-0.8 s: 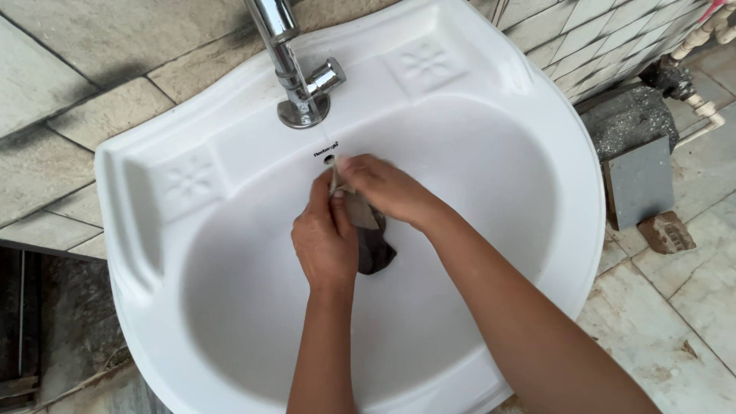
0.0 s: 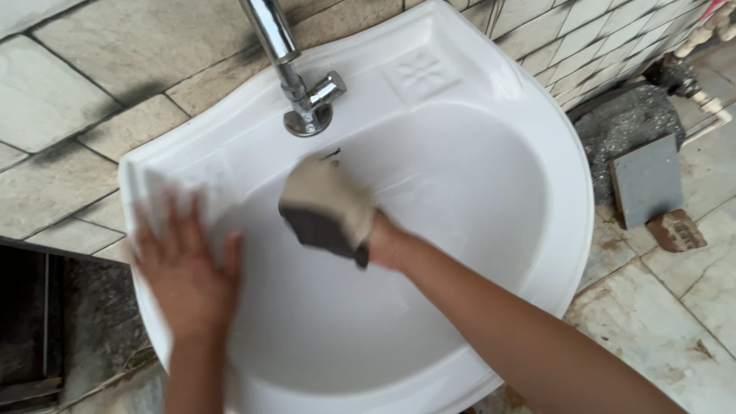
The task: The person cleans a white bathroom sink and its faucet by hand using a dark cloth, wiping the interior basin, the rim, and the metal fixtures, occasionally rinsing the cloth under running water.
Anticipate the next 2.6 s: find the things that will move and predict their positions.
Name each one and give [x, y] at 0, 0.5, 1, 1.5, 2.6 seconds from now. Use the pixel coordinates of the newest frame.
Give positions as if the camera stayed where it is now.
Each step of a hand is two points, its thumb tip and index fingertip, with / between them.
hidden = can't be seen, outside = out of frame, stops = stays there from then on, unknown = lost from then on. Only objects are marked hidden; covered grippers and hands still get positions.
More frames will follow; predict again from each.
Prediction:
dark grey and beige cloth: [327, 210] [359, 326] [405, 275] [486, 158] [397, 151]
left hand: [239, 231]/[196, 194] [208, 248]/[177, 214] [206, 246]/[178, 211] [211, 251]/[171, 212] [205, 247]/[169, 208]
right hand: [331, 192]/[323, 208] [367, 376]/[345, 347] [400, 338]/[391, 291] [518, 212]/[474, 173] [440, 184]/[387, 159]

